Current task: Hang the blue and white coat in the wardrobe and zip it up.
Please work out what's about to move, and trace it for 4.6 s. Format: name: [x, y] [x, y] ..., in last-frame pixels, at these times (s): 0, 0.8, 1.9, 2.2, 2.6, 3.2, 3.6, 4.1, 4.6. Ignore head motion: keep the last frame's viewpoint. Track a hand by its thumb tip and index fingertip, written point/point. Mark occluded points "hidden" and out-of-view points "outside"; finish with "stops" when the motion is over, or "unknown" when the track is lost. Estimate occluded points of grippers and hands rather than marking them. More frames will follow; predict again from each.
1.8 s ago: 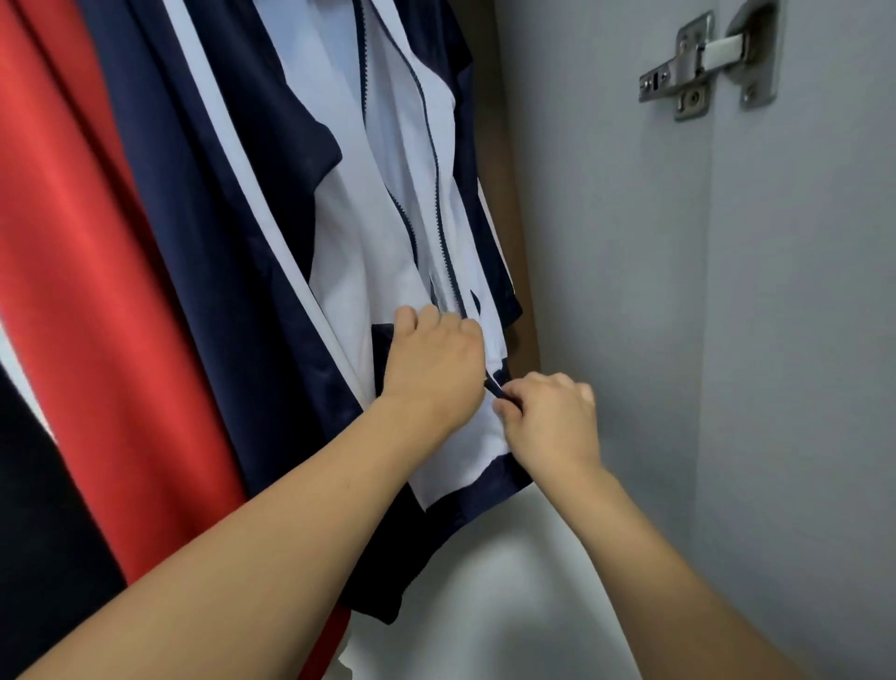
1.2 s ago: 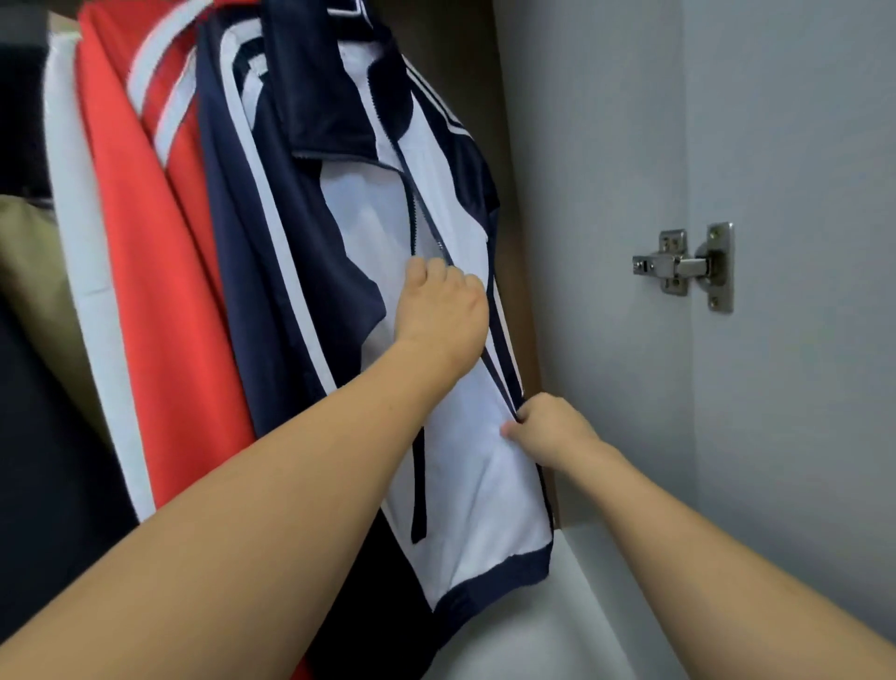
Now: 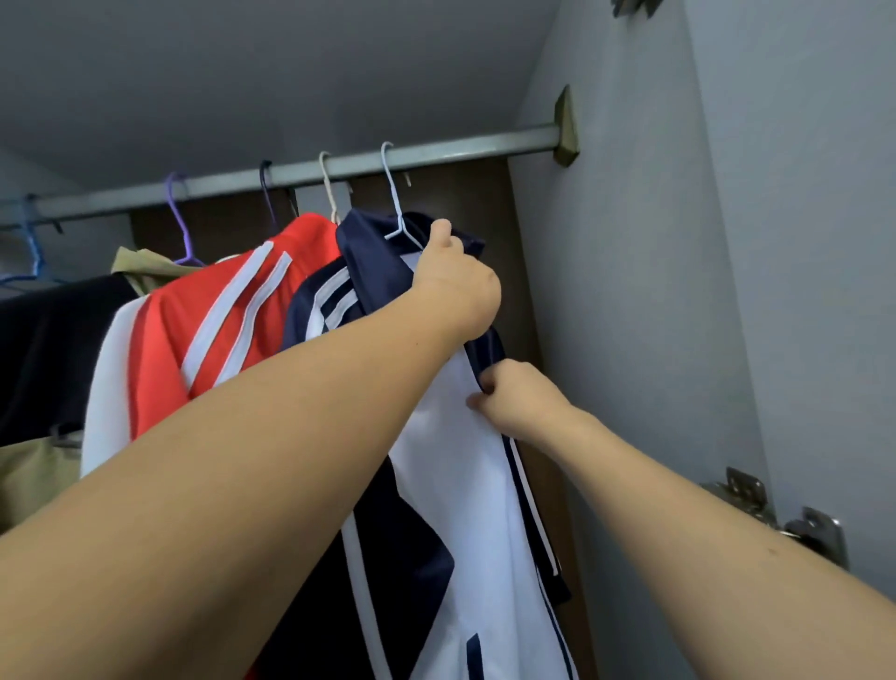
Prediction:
navy and white zip jacket: [434, 491] [413, 490] [449, 484] [454, 479] [420, 475] [323, 369] outside stops
left hand: [466, 291]/[458, 302] [425, 307]/[437, 309] [483, 349]/[477, 353] [477, 304]/[468, 309] [437, 243]/[437, 248] [452, 232]/[435, 220] [402, 117]/[398, 114] outside outside
right hand: [471, 396]/[493, 409] [477, 372]/[516, 389] [478, 388]/[487, 393] [478, 392]/[488, 394] [478, 409]/[499, 398] [466, 339]/[487, 316] [472, 207]/[506, 172] outside unknown

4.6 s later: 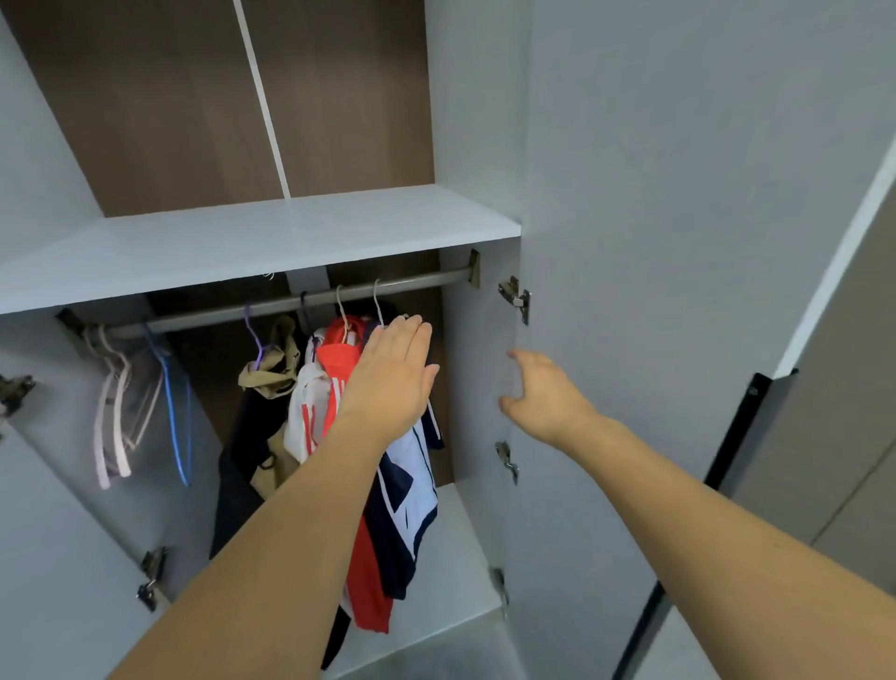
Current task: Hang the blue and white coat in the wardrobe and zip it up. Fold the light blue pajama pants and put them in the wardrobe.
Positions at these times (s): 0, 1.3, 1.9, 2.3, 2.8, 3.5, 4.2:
left hand: [432, 363]/[422, 322] outside unknown

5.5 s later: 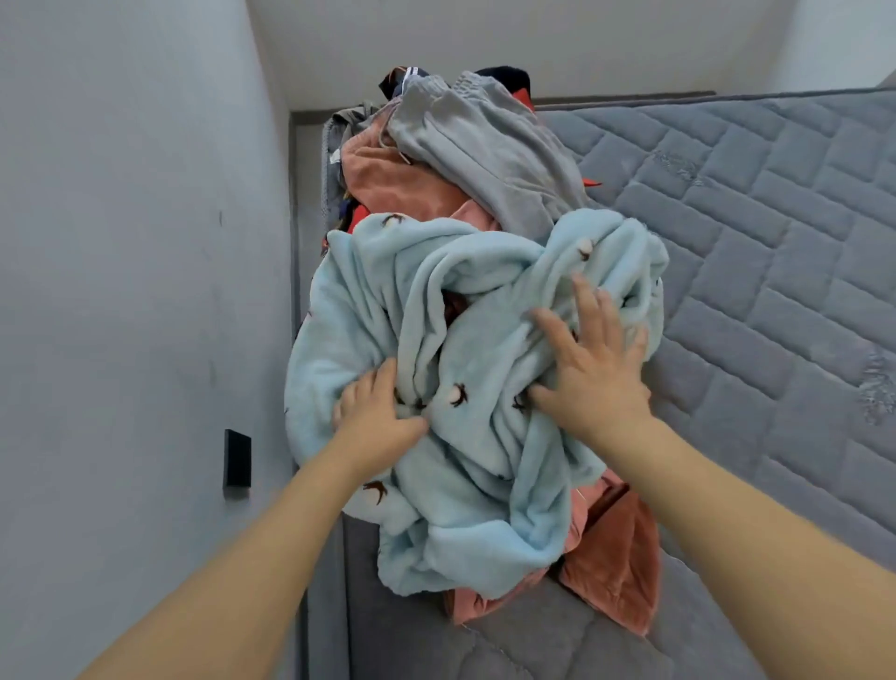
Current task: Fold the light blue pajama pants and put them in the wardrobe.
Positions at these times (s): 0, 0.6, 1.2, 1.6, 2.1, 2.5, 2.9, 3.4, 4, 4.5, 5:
light blue pajama pants: [469, 386] [472, 388] hidden hidden hidden hidden hidden hidden hidden outside outside
left hand: [420, 421]/[405, 365] [413, 450]/[397, 437] unknown
right hand: [524, 383]/[536, 311] [515, 509]/[525, 518] unknown

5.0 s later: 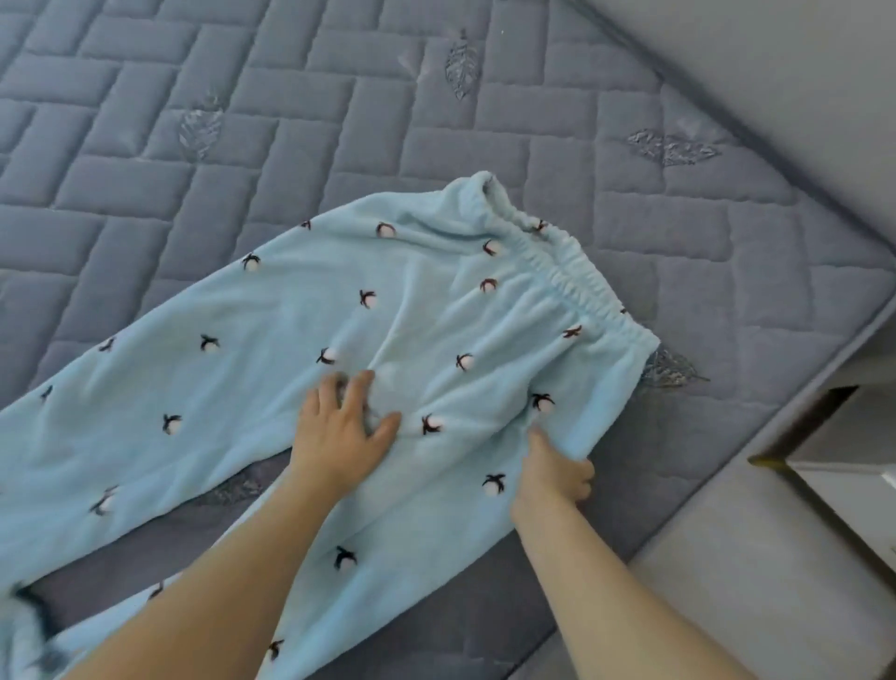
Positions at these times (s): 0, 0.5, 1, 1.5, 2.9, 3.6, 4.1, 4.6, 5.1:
light blue pajama pants: [364, 393] [271, 451] [263, 457] [143, 553] [232, 477] [349, 332] [336, 359] [350, 366] [347, 347]
left hand: [394, 416]/[366, 379] [226, 433]/[220, 448] outside outside [188, 414]/[169, 374] [289, 188]/[283, 177] [391, 292]/[366, 277] [444, 317]/[426, 285] [267, 246]/[262, 232]
right hand: [530, 421]/[571, 459] [473, 519]/[466, 536] outside outside [373, 286]/[412, 254] [473, 137]/[479, 128] [495, 286]/[526, 280] [564, 281]/[563, 233] [462, 137]/[445, 144]

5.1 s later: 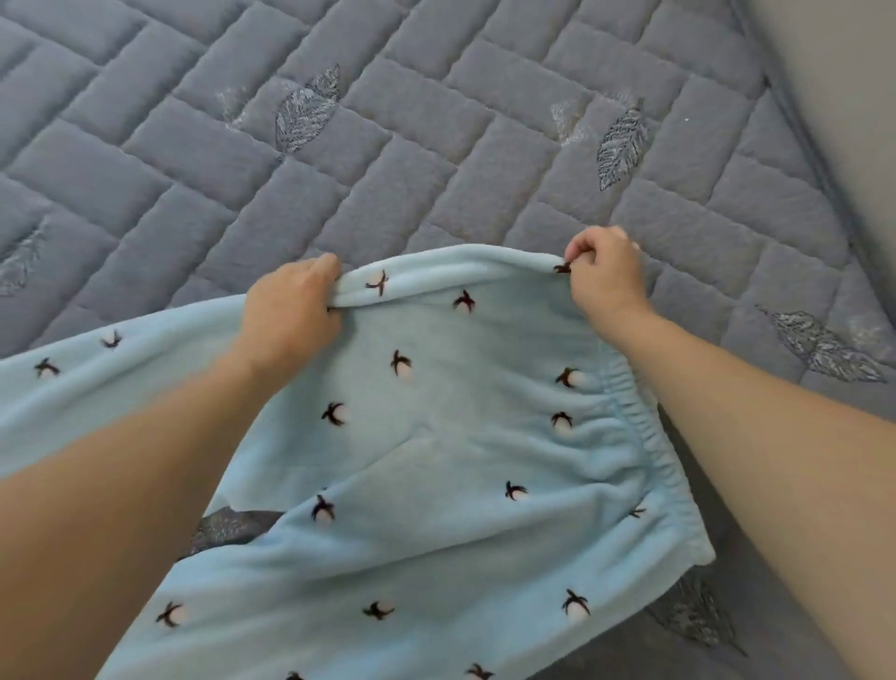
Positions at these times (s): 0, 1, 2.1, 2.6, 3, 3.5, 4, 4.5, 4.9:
light blue pajama pants: [364, 463] [290, 617] outside outside outside outside outside [458, 578] [501, 577]
left hand: [323, 304]/[322, 290] outside outside outside outside outside outside [717, 570]/[717, 572] [419, 534]/[397, 494]
right hand: [592, 259]/[570, 262] [570, 556]/[585, 562] outside outside outside outside outside/[339, 614] [766, 539]/[659, 523] [680, 551]/[665, 550]

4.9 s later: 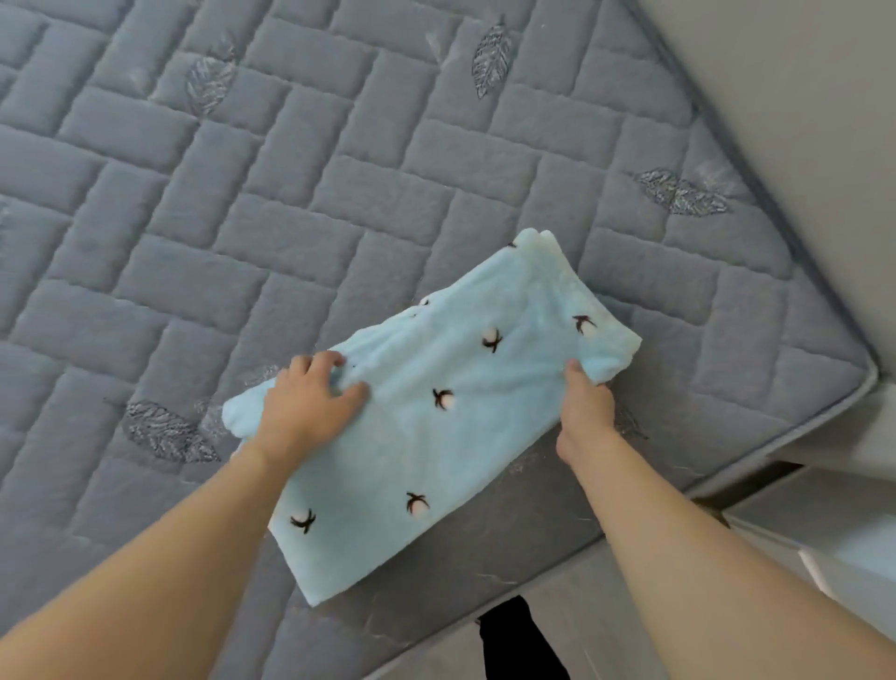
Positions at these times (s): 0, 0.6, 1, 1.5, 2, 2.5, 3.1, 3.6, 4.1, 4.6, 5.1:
light blue pajama pants: [434, 407] [429, 408] [433, 398] [421, 409] [427, 415] [430, 412] [423, 410] [417, 408] [434, 399] [420, 410] [457, 399]
left hand: [362, 384]/[344, 365] [246, 423]/[254, 422] [299, 479]/[314, 442] [247, 486]/[271, 474] [193, 485]/[248, 459] [238, 513]/[263, 503] [296, 471]/[293, 430] [314, 401]/[297, 384] [392, 358]/[374, 349] [429, 311]/[416, 288] [508, 269]/[491, 256]
right hand: [565, 356]/[562, 366] [382, 490]/[381, 490] [344, 534]/[358, 516] [353, 538]/[353, 519] [367, 519]/[360, 530] [388, 496]/[381, 523] [340, 538]/[351, 531] [331, 503]/[343, 531] [441, 454]/[446, 465] [436, 468]/[445, 479] [453, 465]/[460, 468]

